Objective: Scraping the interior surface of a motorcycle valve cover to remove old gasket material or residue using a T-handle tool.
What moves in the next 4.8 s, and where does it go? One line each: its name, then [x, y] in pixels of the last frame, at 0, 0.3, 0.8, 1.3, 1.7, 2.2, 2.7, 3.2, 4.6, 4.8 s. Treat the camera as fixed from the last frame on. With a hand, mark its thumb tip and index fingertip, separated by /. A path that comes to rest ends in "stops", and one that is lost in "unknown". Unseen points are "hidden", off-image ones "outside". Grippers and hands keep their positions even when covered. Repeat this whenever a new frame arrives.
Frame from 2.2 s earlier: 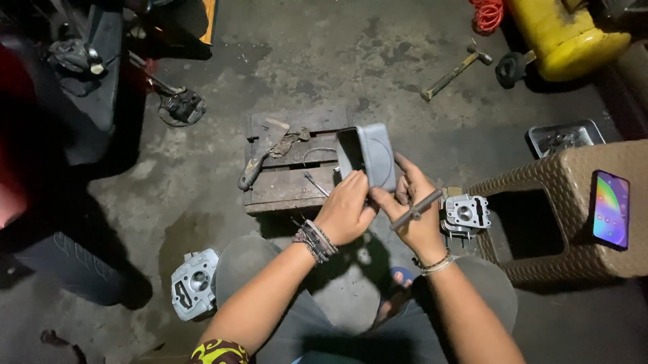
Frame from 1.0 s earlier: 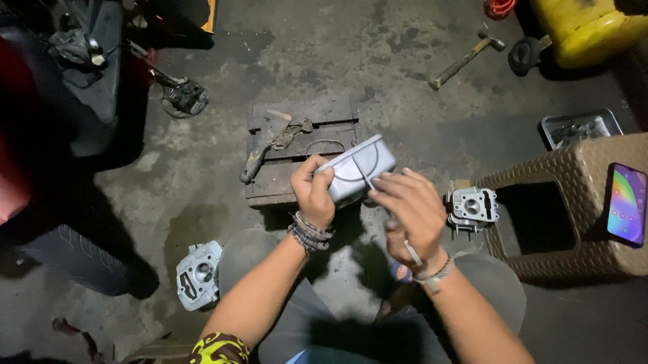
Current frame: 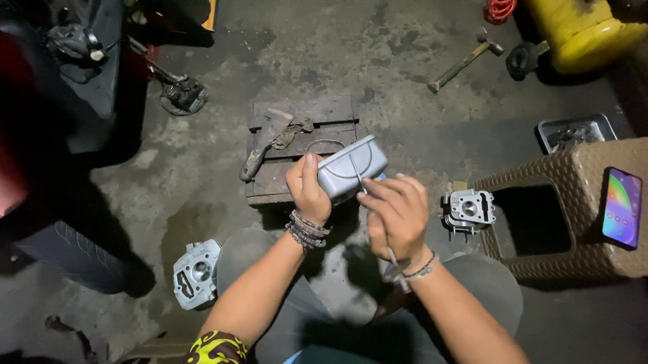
grey metal valve cover: [351, 170] [352, 168] [353, 167] [356, 173] [355, 176] [348, 171] [338, 166] [347, 174] [361, 180] [360, 179]
T-handle scraper tool: [383, 231] [382, 223] [360, 236] [371, 233] [373, 229] [377, 229] [425, 210] [423, 206] [380, 231] [380, 230]
left hand: [309, 154]/[327, 175] [309, 153]/[328, 176] [310, 153]/[328, 173] [313, 155]/[334, 176] [311, 155]/[332, 174] [301, 146]/[326, 166] [288, 141]/[313, 157] [300, 147]/[321, 164] [299, 161]/[341, 177] [301, 160]/[342, 176]
right hand: [371, 211]/[356, 195] [376, 208]/[359, 192] [350, 230]/[337, 212] [362, 224]/[343, 211] [367, 216]/[347, 207] [371, 215]/[350, 208] [424, 190]/[399, 188] [419, 180]/[400, 178] [363, 216]/[356, 215] [361, 214]/[356, 214]

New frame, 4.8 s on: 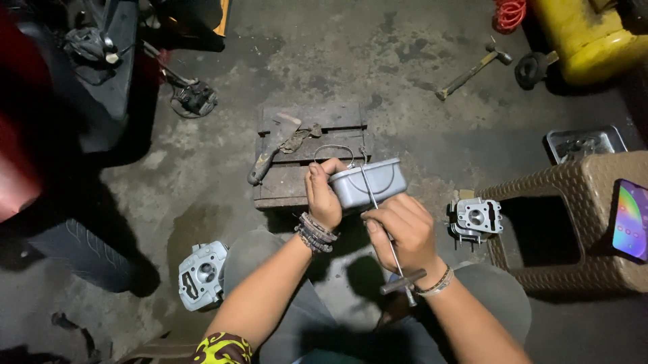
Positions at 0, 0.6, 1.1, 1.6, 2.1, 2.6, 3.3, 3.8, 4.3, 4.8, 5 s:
T-handle scraper tool: [388, 235] [376, 241] [371, 244] [374, 241] [379, 241] [380, 243] [387, 241] [385, 244] [380, 245] [384, 241] [385, 239]
left hand: [310, 163]/[350, 179] [310, 162]/[348, 180] [326, 171]/[352, 176] [319, 170]/[348, 174] [327, 173]/[350, 176] [318, 173]/[349, 178] [320, 177]/[349, 182] [322, 179]/[350, 183] [320, 177]/[348, 180] stops
right hand: [369, 219]/[364, 218] [359, 229]/[354, 226] [353, 233]/[350, 228] [356, 232]/[353, 228] [363, 231]/[359, 230] [366, 232]/[358, 234] [375, 230]/[370, 238] [371, 232]/[368, 240] [366, 234]/[363, 242] [371, 229]/[368, 237] [374, 225]/[371, 235]

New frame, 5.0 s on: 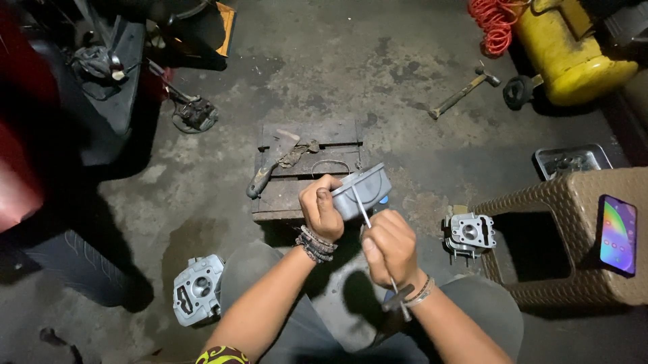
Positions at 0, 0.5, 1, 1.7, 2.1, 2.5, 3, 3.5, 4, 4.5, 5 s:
T-handle scraper tool: [380, 252] [394, 242] [406, 237] [403, 238] [404, 237] [400, 239] [393, 241] [388, 240] [387, 246] [375, 252] [378, 253]
left hand: [315, 188]/[344, 193] [309, 180]/[341, 195] [307, 177]/[337, 195] [306, 176]/[336, 192] [307, 176]/[337, 191] [308, 176]/[336, 194] [313, 175]/[341, 194] [315, 175]/[341, 193] [319, 177]/[343, 194] [324, 180]/[345, 195] [323, 181]/[344, 195]
right hand: [369, 238]/[365, 248] [382, 226]/[378, 238] [397, 216]/[392, 230] [392, 218]/[387, 231] [393, 217]/[389, 231] [388, 219]/[385, 234] [381, 221]/[377, 236] [375, 224]/[374, 236] [372, 229]/[372, 238] [360, 240]/[361, 246] [365, 239]/[364, 248]

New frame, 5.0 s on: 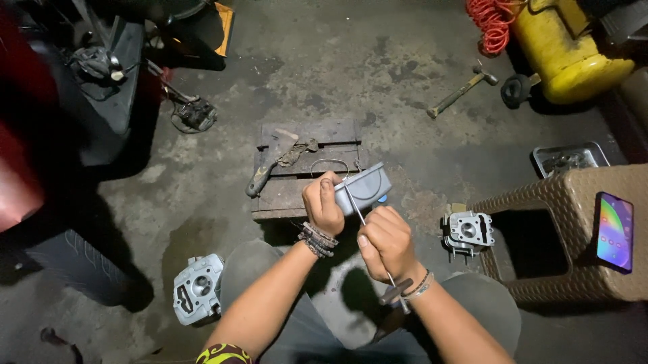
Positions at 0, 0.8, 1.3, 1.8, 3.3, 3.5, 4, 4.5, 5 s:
T-handle scraper tool: [376, 249] [395, 236] [407, 243] [405, 246] stops
left hand: [321, 178]/[342, 192] [322, 176]/[342, 191] [349, 194]/[347, 198] [347, 198]/[344, 202] stops
right hand: [363, 235]/[362, 244] [391, 231]/[370, 201] [393, 222]/[371, 220] [394, 227]/[377, 235] [389, 227]/[372, 239] [388, 228]/[373, 239] stops

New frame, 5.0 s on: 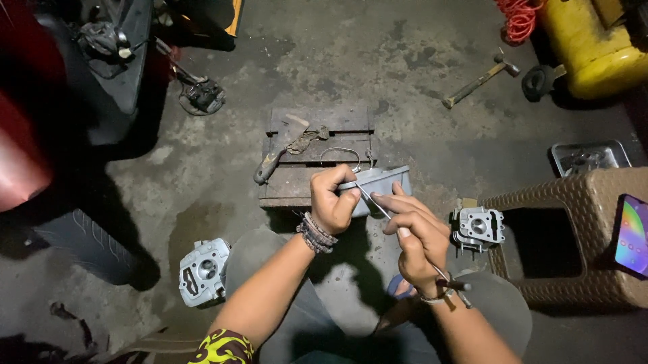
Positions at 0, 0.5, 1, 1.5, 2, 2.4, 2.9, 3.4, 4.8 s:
T-handle scraper tool: [413, 243] [413, 244] [416, 244] [419, 242] [423, 239] [422, 238] [422, 237] [426, 236] [430, 234]
right hand: [402, 224]/[387, 235] [402, 225]/[387, 235] [407, 222]/[391, 236] [408, 221]/[392, 234] [411, 218]/[394, 232] [409, 220]/[396, 233] [408, 219]/[395, 232] [411, 216]/[398, 231] [414, 217]/[404, 230]

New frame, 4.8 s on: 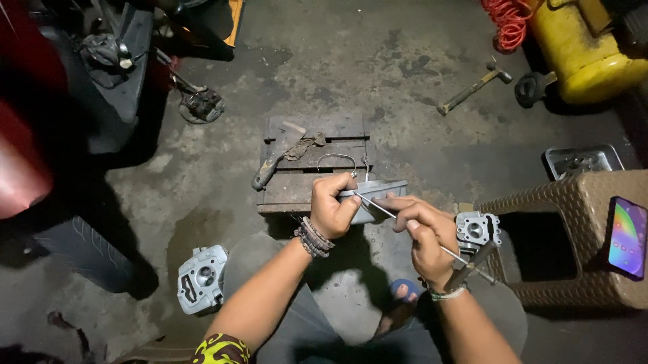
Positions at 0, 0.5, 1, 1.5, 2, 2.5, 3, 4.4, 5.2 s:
grey metal valve cover: [373, 200] [374, 201] [373, 199] [372, 196] [379, 190] [390, 171] [398, 165] [381, 163] [382, 170]
T-handle scraper tool: [425, 238] [425, 239] [426, 236] [428, 234] [418, 228] [411, 220] [455, 183] [450, 205] [428, 217]
left hand: [361, 198]/[352, 201] [361, 198]/[352, 202] [359, 196]/[352, 200] [357, 195]/[350, 199] [365, 186]/[359, 190] [381, 181]/[378, 177] [404, 200]/[399, 193] [374, 181]/[354, 153] [370, 190]/[350, 150]
right hand: [409, 221]/[399, 234] [408, 221]/[399, 234] [408, 220]/[399, 233] [413, 217]/[402, 229] [405, 206]/[390, 213] [396, 199]/[392, 197] [476, 171]/[446, 163] [435, 180]/[427, 167] [408, 191]/[397, 191]

